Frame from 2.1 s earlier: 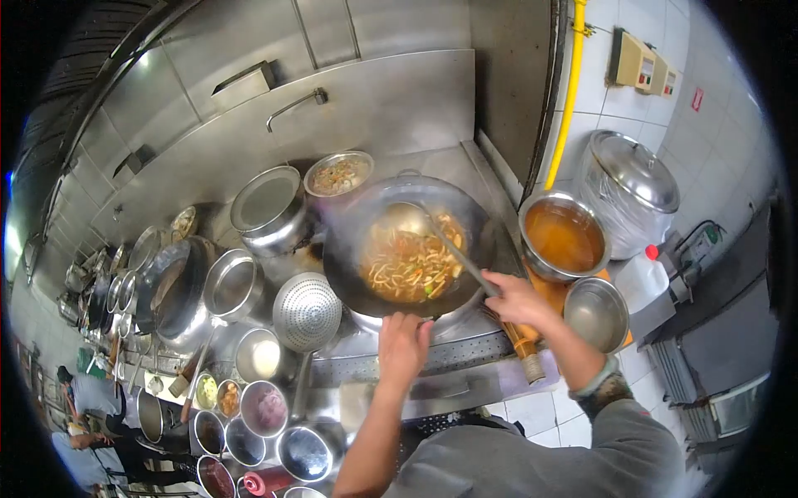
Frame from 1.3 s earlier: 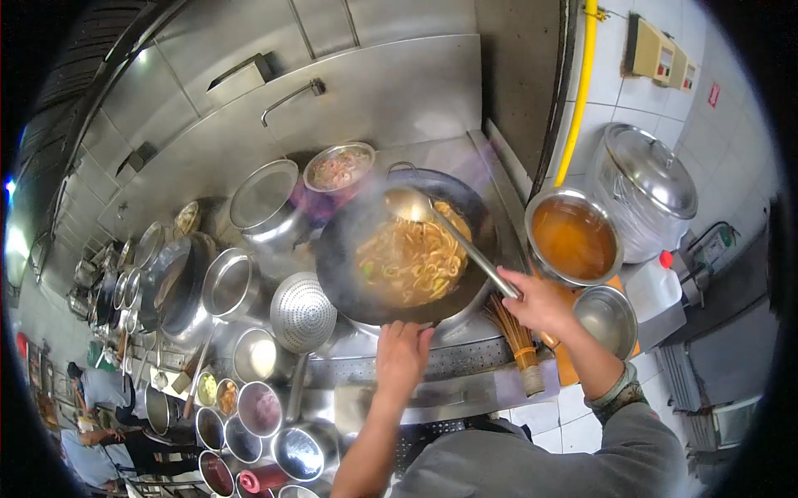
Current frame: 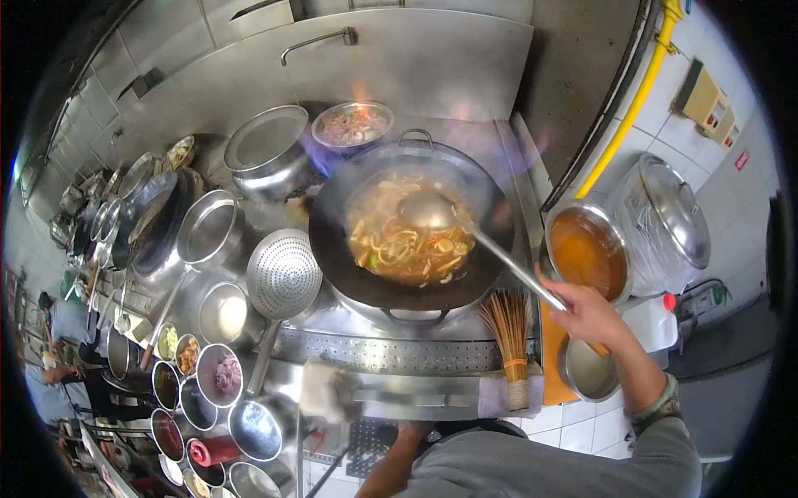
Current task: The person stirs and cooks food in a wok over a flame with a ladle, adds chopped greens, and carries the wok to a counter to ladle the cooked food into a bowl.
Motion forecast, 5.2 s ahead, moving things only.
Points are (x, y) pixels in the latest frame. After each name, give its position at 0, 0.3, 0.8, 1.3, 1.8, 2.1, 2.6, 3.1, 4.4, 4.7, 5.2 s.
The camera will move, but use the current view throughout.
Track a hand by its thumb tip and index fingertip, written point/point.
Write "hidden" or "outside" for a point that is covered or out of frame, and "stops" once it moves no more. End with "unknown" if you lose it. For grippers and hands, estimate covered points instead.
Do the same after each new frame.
long steel ladle with wooden handle: (504, 255) (493, 275) (501, 273) (498, 266) (497, 268) (485, 263) (504, 279) hidden (276, 151) (276, 147) (308, 136)
left hand: (436, 417)/(428, 409) (435, 387)/(424, 366) (441, 347)/(431, 345) (438, 329)/(429, 324) (430, 435)/(421, 427) (440, 418)/(431, 399) outside/(503, 490) unknown
right hand: (544, 316)/(534, 280) (536, 328)/(527, 293) (531, 329)/(526, 290) (519, 318)/(520, 283) (531, 320)/(522, 281) (530, 321)/(523, 281) (560, 344)/(552, 306) unknown

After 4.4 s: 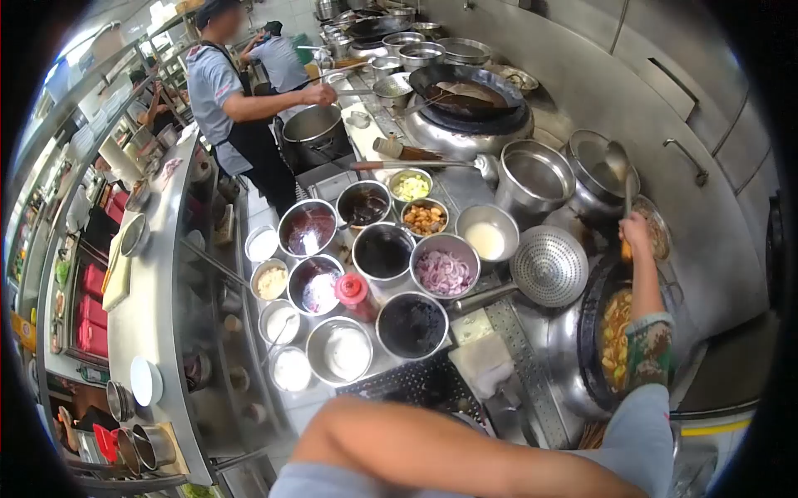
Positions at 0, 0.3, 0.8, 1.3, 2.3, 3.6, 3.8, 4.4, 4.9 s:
long steel ladle with wooden handle: (628, 199) (635, 201) (654, 223) (241, 284) (142, 326) (107, 431) (103, 430) stops
left hand: outside (364, 423)/(384, 410) (234, 451)/(227, 437) (118, 486)/(111, 478) unknown
right hand: (623, 220)/(625, 217) (642, 228)/(641, 218) (645, 250)/(650, 240) (293, 399)/(300, 347) (154, 340)/(158, 329) (107, 425)/(108, 427) (102, 422)/(103, 425) stops

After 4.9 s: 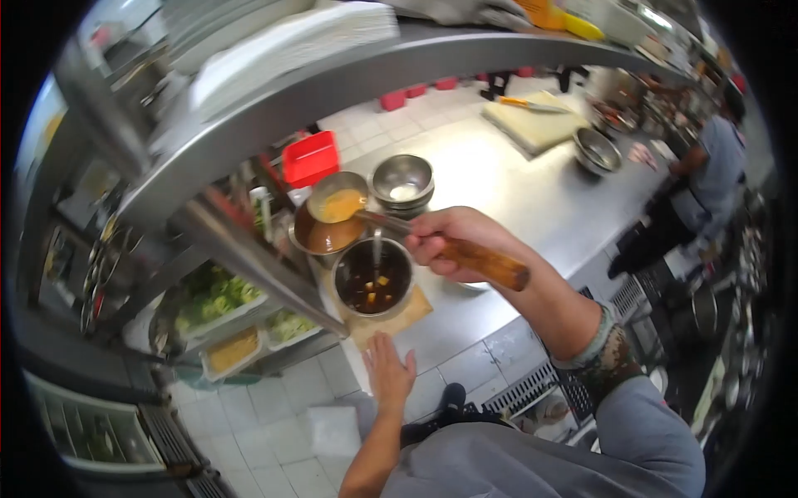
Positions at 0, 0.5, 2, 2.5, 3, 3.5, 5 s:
long steel ladle with wooden handle: (399, 227) (488, 348) hidden hidden hidden hidden hidden
left hand: (414, 353)/(389, 335) (412, 356)/(391, 337) outside (497, 483)/(496, 487) (493, 479)/(492, 482) (501, 480)/(500, 484) (502, 482)/(503, 481)
right hand: (416, 233)/(408, 234) (512, 384)/(486, 349) unknown

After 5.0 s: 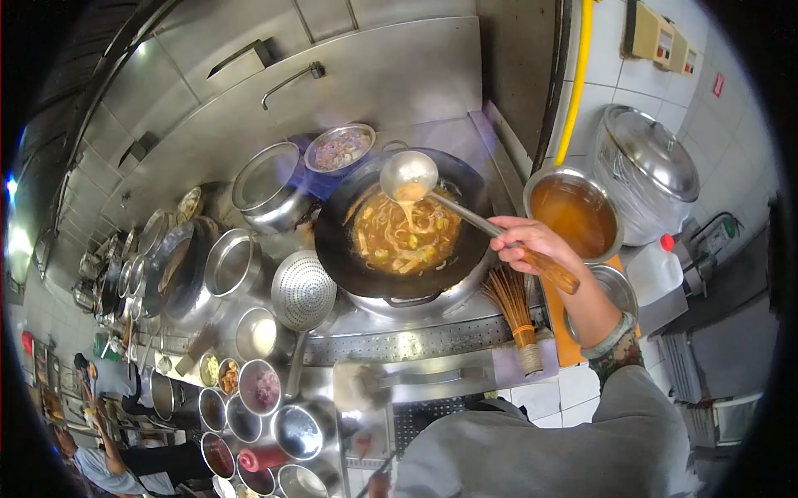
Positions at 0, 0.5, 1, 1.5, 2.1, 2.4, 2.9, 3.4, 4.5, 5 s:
long steel ladle with wooden handle: (480, 223) (508, 206) (451, 243) (460, 202) (470, 243) (555, 251) (623, 281) (629, 275) (477, 243) (454, 267)
left hand: (388, 475)/(387, 472) (389, 474)/(387, 472) (388, 473)/(387, 470) (391, 484)/(390, 480) (432, 305)/(420, 295) (435, 322)/(424, 322) (431, 330)/(420, 331) (430, 328)/(420, 326) (431, 327)/(421, 326) (430, 313)/(421, 315)
right hand: (504, 239)/(487, 223) (533, 237)/(520, 212) (488, 263)/(468, 244) (481, 233)/(472, 206) (483, 282)/(478, 252) (588, 303)/(574, 266) (622, 326)/(629, 292) (626, 318)/(632, 287) (512, 289)/(503, 244) (495, 332)/(490, 294)

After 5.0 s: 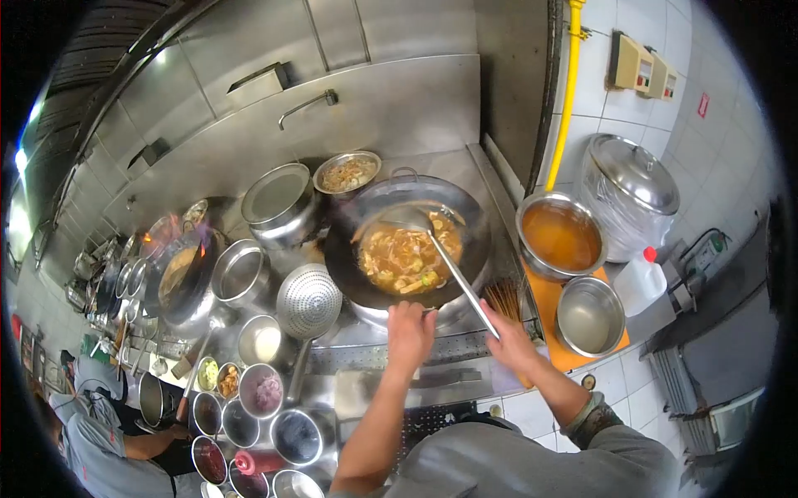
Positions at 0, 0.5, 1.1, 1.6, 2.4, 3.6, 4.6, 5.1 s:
long steel ladle with wooden handle: (456, 274) (547, 214) (561, 224) (568, 230) stops
left hand: (434, 316)/(425, 317) (434, 308)/(425, 310) (437, 308)/(428, 310) (423, 376)/(392, 350) unknown
right hand: (492, 334)/(487, 300) (583, 256)/(567, 226) (585, 252)/(578, 227) (416, 440)/(405, 435) (418, 497)/(413, 487) unknown

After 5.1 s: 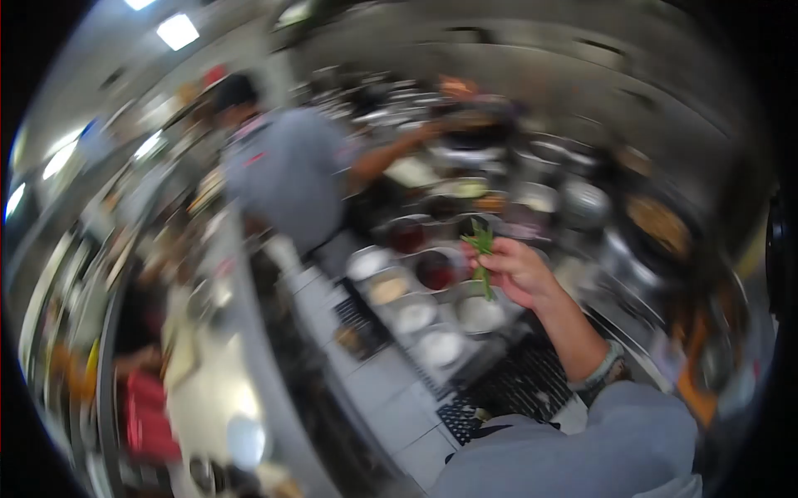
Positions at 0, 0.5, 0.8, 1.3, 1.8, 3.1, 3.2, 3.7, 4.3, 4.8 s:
bunch of chopped green stalks: (487, 187) (666, 190) (673, 201) (661, 219) stops
small grey cloth: (575, 279) (575, 279) (575, 279) (584, 277) (569, 289) (617, 274) (615, 275) (653, 257) (634, 269) (639, 268)

